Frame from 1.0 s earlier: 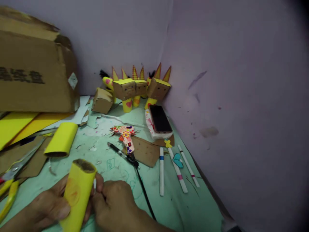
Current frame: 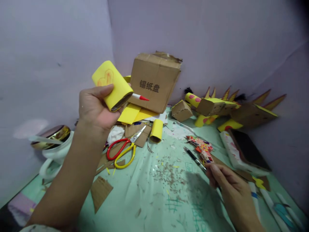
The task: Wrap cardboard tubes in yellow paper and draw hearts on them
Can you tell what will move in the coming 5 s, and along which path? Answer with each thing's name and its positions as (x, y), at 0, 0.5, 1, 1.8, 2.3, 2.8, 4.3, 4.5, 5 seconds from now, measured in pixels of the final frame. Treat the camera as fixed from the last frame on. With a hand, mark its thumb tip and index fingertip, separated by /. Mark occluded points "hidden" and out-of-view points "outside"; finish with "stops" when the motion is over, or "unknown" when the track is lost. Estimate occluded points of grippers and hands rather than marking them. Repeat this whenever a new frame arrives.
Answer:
yellow paper-wrapped tube with heart drawing: (112, 86) (131, 95) (155, 126) (186, 167) (180, 158) (186, 161) (201, 184) (203, 188) (198, 186)
white marker with red tip: (137, 97) (152, 108) (169, 135) (204, 188) (200, 178) (207, 180) (221, 201) (226, 205) outside
small white marker cap: hidden hidden hidden hidden (241, 212) (227, 204) (211, 205) (217, 209) hidden
left hand: (116, 88)/(116, 75) (135, 98)/(133, 82) unknown
right hand: (211, 166)/(205, 170) (304, 211)/(296, 209) outside (293, 211)/(284, 210) (249, 213)/(241, 212) (230, 203)/(225, 202) (211, 206)/(204, 203) (215, 207)/(207, 207) outside

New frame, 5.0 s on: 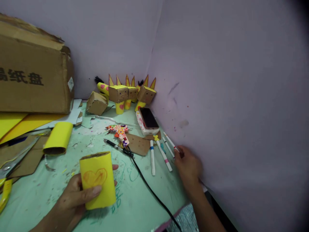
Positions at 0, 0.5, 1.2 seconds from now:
yellow paper-wrapped tube with heart drawing: (98, 180) (99, 177) (102, 202)
white marker with dark pink band: (169, 149) (169, 149) (125, 156)
left hand: (105, 186)/(111, 168) (108, 179)/(108, 176) (105, 217)/(113, 207)
right hand: (177, 150)/(177, 149) (177, 160)/(176, 163) (107, 189)/(109, 182)

